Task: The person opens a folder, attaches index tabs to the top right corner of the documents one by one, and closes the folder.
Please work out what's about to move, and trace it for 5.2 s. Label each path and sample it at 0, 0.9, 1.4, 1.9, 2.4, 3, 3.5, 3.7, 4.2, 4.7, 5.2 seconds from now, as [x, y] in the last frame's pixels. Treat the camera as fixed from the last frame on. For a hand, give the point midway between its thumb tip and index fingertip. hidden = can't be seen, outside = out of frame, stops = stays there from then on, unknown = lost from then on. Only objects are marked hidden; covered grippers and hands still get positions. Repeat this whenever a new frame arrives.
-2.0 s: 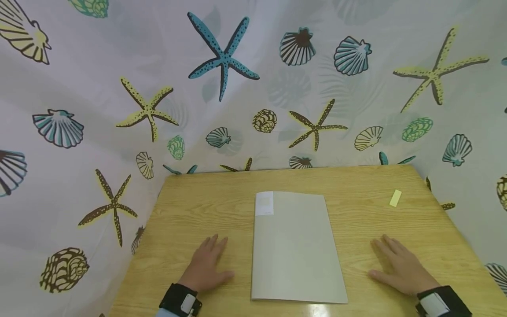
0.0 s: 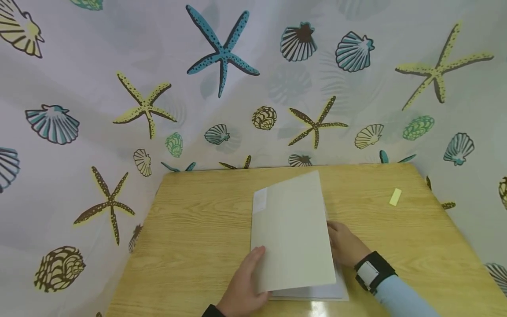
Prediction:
beige plastic folder: [292, 236] [262, 243] [259, 242] [259, 240] [262, 240] [271, 239] [271, 240] [271, 240] [270, 241] [266, 238] [266, 238]
left hand: [268, 264] [246, 267] [213, 262] [183, 253] [232, 255] [259, 267] [260, 269] [260, 268] [258, 265] [266, 264] [278, 264]
right hand: [318, 231] [322, 238] [324, 238] [325, 238] [326, 237] [334, 236] [334, 236] [336, 237] [336, 238] [360, 218] [392, 206]

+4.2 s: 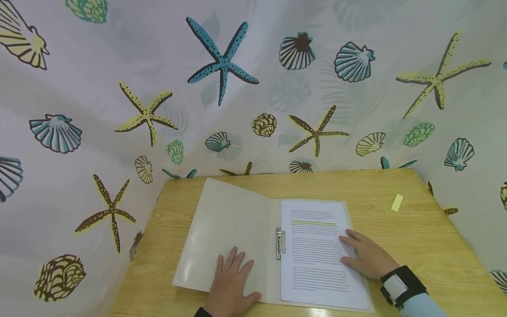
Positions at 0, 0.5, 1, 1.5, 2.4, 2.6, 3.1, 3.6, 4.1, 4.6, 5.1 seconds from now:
pad of yellow index tabs: [397, 203] [397, 203] [397, 203] [397, 201] [313, 216] [299, 235] [292, 248] [292, 254] [292, 254] [294, 248] [297, 246]
left hand: [259, 272] [267, 271] [278, 271] [279, 269] [285, 241] [287, 235] [288, 241] [294, 247] [294, 249] [286, 249] [286, 248]
right hand: [337, 244] [361, 224] [394, 211] [394, 210] [319, 221] [308, 235] [297, 243] stops

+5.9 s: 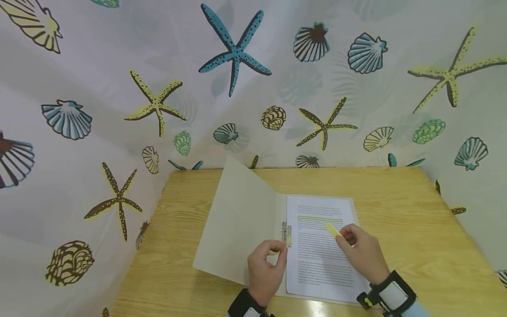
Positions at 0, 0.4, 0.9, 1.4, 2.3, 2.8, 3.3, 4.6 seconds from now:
pad of yellow index tabs: [334, 232] [371, 232] [373, 241] [371, 240] [376, 246] stops
single yellow index tab: [288, 242] [284, 247] [288, 255] [290, 258] [308, 261] [312, 261] [344, 216] [343, 201]
left hand: [285, 243] [282, 246] [289, 251] [290, 254] [304, 259] [305, 258] [307, 262] [315, 281]
right hand: [335, 231] [370, 231] [373, 240] [366, 238] [310, 254] [308, 254] [335, 214] [336, 201]

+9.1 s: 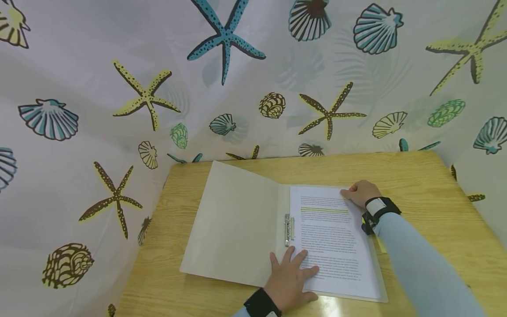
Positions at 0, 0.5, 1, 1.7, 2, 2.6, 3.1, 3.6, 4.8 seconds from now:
right hand: [343, 194] [343, 195] [345, 195] [344, 195] [343, 195] [343, 196] [343, 195] [342, 192] [348, 248]

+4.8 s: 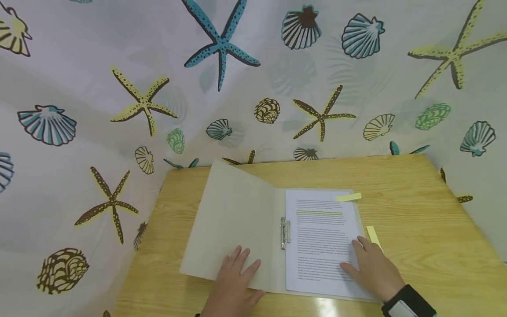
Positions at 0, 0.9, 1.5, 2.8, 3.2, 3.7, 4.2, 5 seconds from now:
single yellow index tab: [349, 197] [349, 197] [349, 197] [304, 171] [271, 164] [241, 181] [239, 187] [239, 187]
printed page with yellow highlight: [323, 240] [323, 240] [322, 239] [303, 227] [276, 226] [264, 233] stops
left hand: [264, 271] [223, 249] [223, 250] [294, 249] [256, 250] [241, 261] [250, 268] [271, 260]
right hand: [344, 248] [342, 249] [344, 244] [307, 236] [297, 245] [296, 252] [285, 254] [309, 242]

